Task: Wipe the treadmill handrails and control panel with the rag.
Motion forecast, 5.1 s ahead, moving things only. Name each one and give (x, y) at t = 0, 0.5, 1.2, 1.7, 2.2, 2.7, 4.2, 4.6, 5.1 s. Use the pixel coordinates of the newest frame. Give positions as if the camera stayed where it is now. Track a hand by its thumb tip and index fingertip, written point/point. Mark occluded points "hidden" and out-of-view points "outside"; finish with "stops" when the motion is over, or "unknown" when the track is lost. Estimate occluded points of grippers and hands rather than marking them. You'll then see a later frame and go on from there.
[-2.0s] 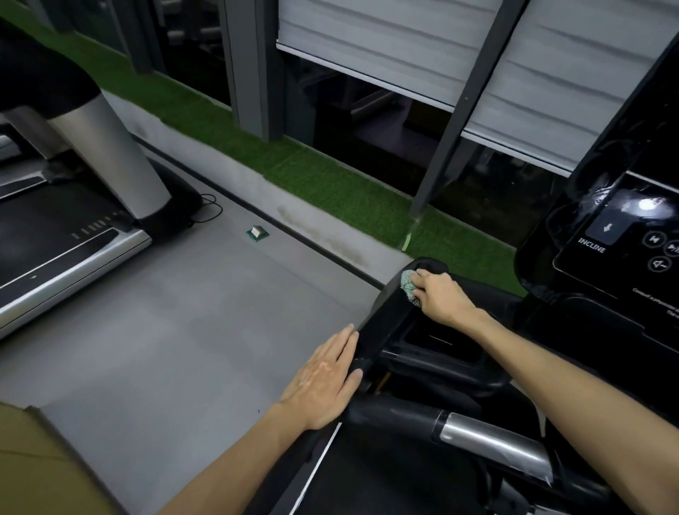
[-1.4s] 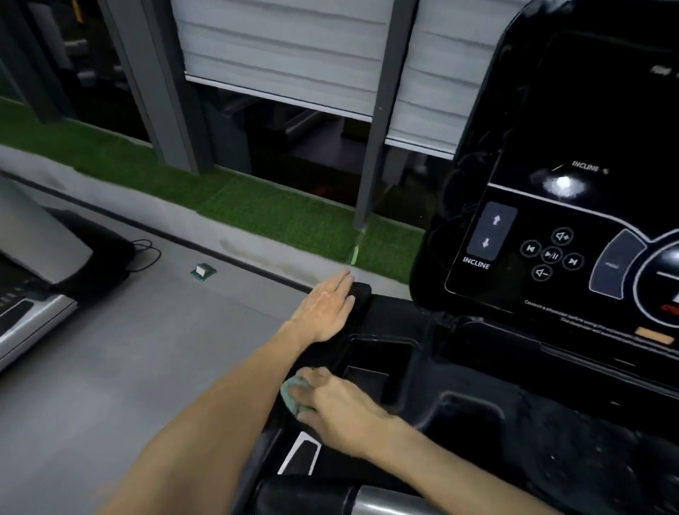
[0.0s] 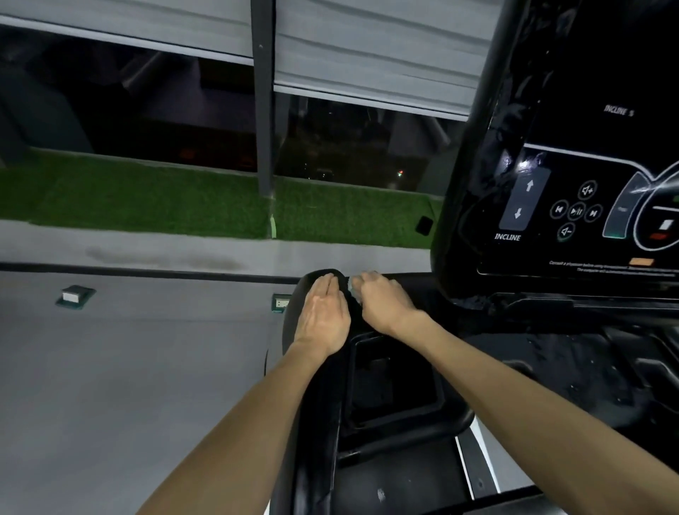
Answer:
light green rag: (352, 287) (374, 282) (400, 322) (405, 333) (423, 382) (358, 416) (411, 339) (410, 328) (380, 333)
left hand: (336, 291)/(329, 273) (351, 294)/(341, 271) (354, 312)/(342, 283) (349, 310)/(341, 282) (348, 309)/(340, 282) (348, 309)/(342, 283) (345, 309)/(340, 283) stops
right hand: (370, 297)/(359, 286) (386, 289)/(378, 276) (431, 368)/(410, 323) (439, 367)/(408, 335) (478, 440)/(427, 400) (392, 422)/(346, 399) (434, 340)/(397, 319) (444, 356)/(413, 331) (401, 339)/(379, 330)

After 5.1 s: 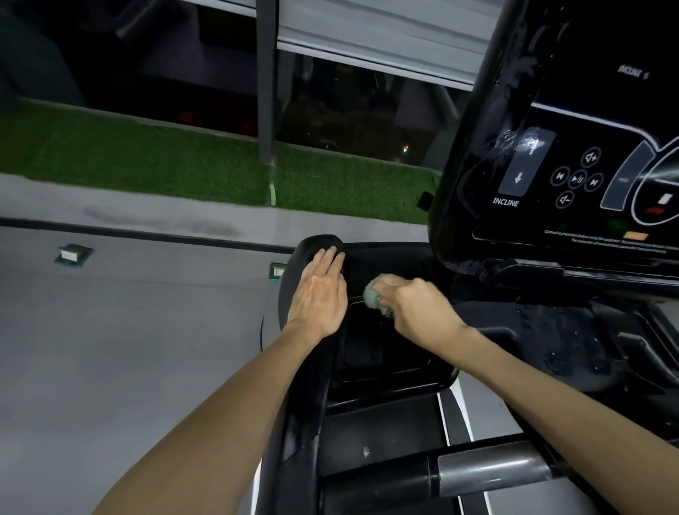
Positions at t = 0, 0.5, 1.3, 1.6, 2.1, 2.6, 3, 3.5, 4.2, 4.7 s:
light green rag: (373, 296) (371, 291) (347, 333) (340, 365) (378, 369) (344, 390) (442, 354) (461, 308) (461, 319) (458, 323)
left hand: (337, 270)/(336, 245) (336, 269)/(336, 243) (335, 270)/(337, 247) (335, 270)/(336, 246) (335, 270)/(337, 247) (334, 271)/(337, 248) (334, 272)/(337, 248) (335, 272)/(337, 250) (515, 182)/(499, 122) (504, 182)/(497, 123)
right hand: (393, 302)/(373, 293) (380, 292)/(371, 275) (355, 320)/(359, 336) (353, 370)/(344, 372) (391, 372)/(357, 348) (362, 411)/(337, 404) (487, 381)/(441, 370) (483, 323)/(470, 313) (486, 336)/(461, 311) (486, 338)/(456, 320)

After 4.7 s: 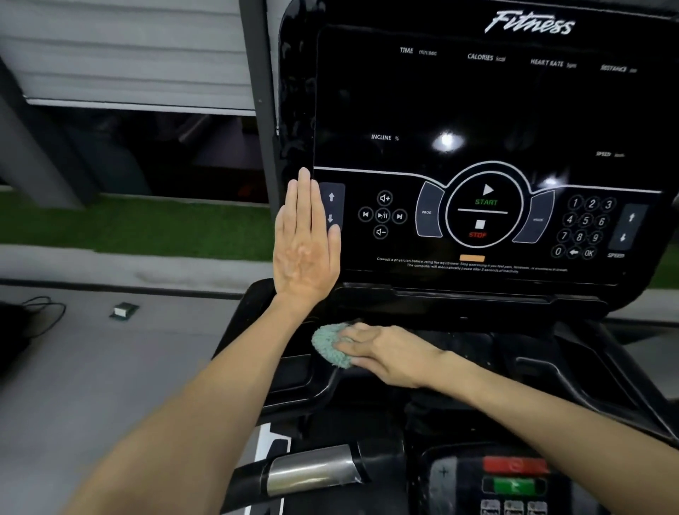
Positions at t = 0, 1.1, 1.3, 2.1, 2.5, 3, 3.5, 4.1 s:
light green rag: (331, 344) (338, 341) (366, 343) (324, 348) (373, 339) (386, 376) (391, 408) (402, 343)
right hand: (351, 357)/(336, 343) (355, 350)/(341, 333) (388, 351)/(369, 336) (345, 357)/(331, 349) (394, 342)/(376, 332) (392, 380)/(386, 386) (404, 396)/(382, 396) (423, 349)/(410, 338)

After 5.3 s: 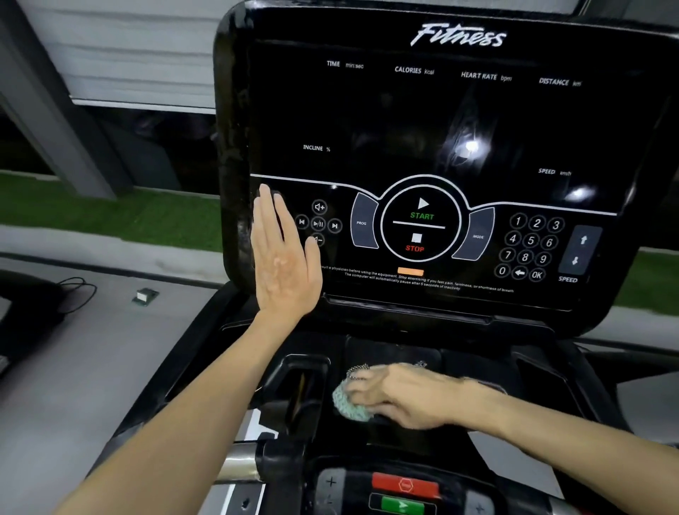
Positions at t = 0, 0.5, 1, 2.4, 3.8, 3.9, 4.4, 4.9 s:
light green rag: (350, 398) (352, 401) (406, 361) (419, 412) (419, 413) (392, 409) (362, 354) (420, 414)
right hand: (364, 405)/(352, 401) (370, 412)/(356, 409) (438, 368)/(414, 370) (437, 416)/(430, 425) (427, 416)/(411, 414) (402, 413)/(386, 407) (392, 360)/(367, 353) (435, 412)/(429, 421)

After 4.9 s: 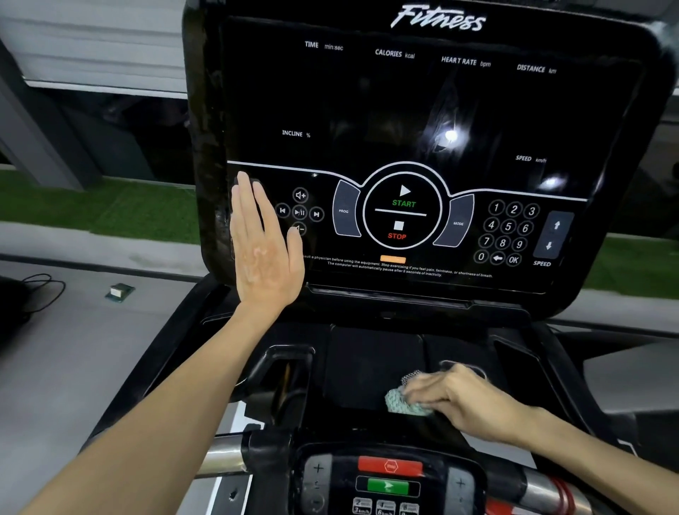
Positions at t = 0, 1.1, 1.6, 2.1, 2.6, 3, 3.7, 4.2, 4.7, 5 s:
light green rag: (404, 398) (391, 366) (417, 317) (463, 344) (466, 354) (403, 345) (372, 360) (417, 399) (464, 360) (476, 362)
left hand: (289, 226)/(250, 186) (288, 225)/(250, 185) (287, 224)/(253, 184) (428, 273)/(448, 235) (426, 274)/(444, 239) (427, 277)/(445, 238) (426, 277)/(447, 239) (430, 276)/(445, 240) stops
right hand: (418, 395)/(412, 404) (423, 370)/(399, 370) (439, 325)/(425, 316) (487, 351)/(464, 342) (489, 387)/(471, 358) (417, 347)/(409, 347) (392, 366)/(378, 364) (451, 390)/(439, 405) (485, 369)/(468, 365) (487, 374)/(470, 365)

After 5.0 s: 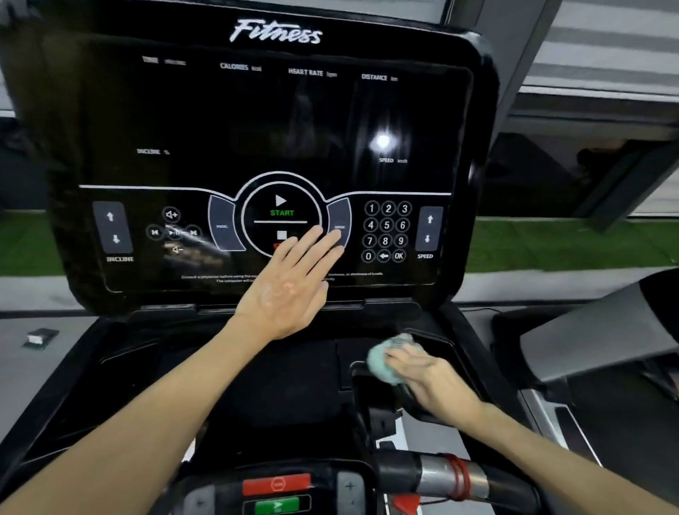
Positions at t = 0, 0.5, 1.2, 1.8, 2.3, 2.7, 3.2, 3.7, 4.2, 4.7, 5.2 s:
light green rag: (385, 359) (369, 356) (345, 359) (385, 366) (388, 370) (384, 366) (403, 399) (405, 396) (415, 399) (484, 396) (477, 388)
left hand: (321, 280)/(331, 243) (320, 280)/(332, 243) (377, 287)/(390, 249) stops
right hand: (395, 369)/(381, 362) (385, 366)/(373, 360) (366, 368)/(350, 358) (403, 383)/(388, 374) (396, 391)/(384, 378) (389, 385)/(383, 379) (414, 412)/(397, 402) (419, 411)/(403, 394) (430, 418)/(419, 399) (518, 433)/(487, 405) (520, 437)/(491, 412)

